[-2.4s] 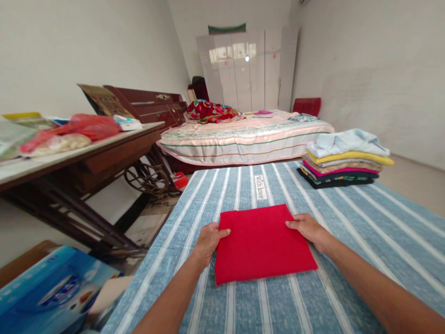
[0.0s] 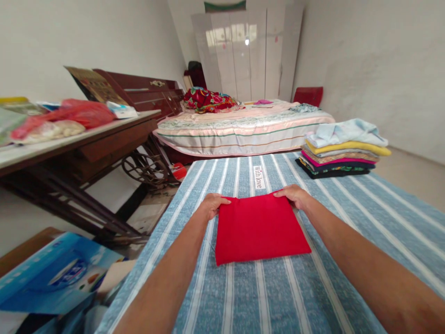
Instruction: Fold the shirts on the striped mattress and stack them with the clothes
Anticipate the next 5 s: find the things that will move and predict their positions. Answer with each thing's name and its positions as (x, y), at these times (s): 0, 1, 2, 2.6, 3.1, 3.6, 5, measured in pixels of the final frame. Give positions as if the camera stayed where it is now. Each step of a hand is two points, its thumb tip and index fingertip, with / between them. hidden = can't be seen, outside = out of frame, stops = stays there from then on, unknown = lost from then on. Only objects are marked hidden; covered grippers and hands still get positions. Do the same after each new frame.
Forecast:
red folded T-shirt: (259, 227) (274, 294) (275, 303) (277, 295) (276, 295) (278, 297) outside
left hand: (232, 204)/(228, 199) outside (210, 318)/(207, 320) (218, 315)/(212, 321) outside/(216, 331) outside (214, 285)/(214, 282)
right hand: (275, 190)/(275, 195) outside outside (346, 302)/(335, 294) (280, 235)/(280, 229) (265, 239)/(271, 239) unknown

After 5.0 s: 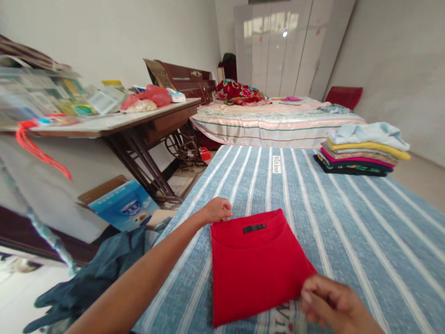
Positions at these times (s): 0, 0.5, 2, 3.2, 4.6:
red folded T-shirt: (259, 265) (263, 266) (262, 266) (258, 265) (254, 253)
left hand: (235, 216)/(234, 215) (216, 226)/(213, 228) (216, 224)/(218, 225) (209, 247)/(205, 240) unknown

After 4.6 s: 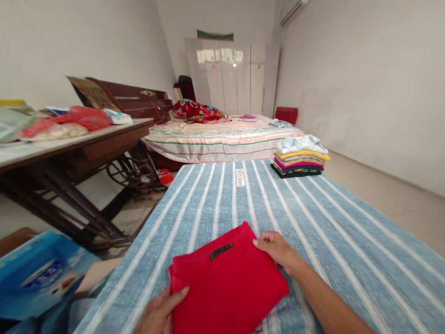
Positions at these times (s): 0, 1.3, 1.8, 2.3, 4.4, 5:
red folded T-shirt: (226, 286) (236, 299) (227, 268) (279, 224) (319, 186) (321, 188)
right hand: (252, 242)/(259, 249) (266, 270)/(257, 263) (266, 266)/(256, 255) (311, 220)/(300, 214) (326, 176)/(331, 176) (342, 181)/(350, 189)

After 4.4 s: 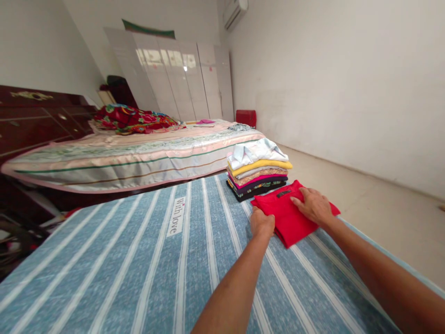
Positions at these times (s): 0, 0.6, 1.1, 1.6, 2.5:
red folded T-shirt: (292, 212) (295, 213) (298, 212) (297, 215) (292, 222)
left hand: (273, 218)/(263, 211) (279, 221)/(271, 217) (280, 219)/(268, 210) (280, 225)/(273, 217) outside/(272, 328)
right hand: (297, 196)/(302, 193) (316, 198)/(327, 207) (319, 195)/(325, 199) (315, 197)/(322, 198) (282, 221)/(283, 210)

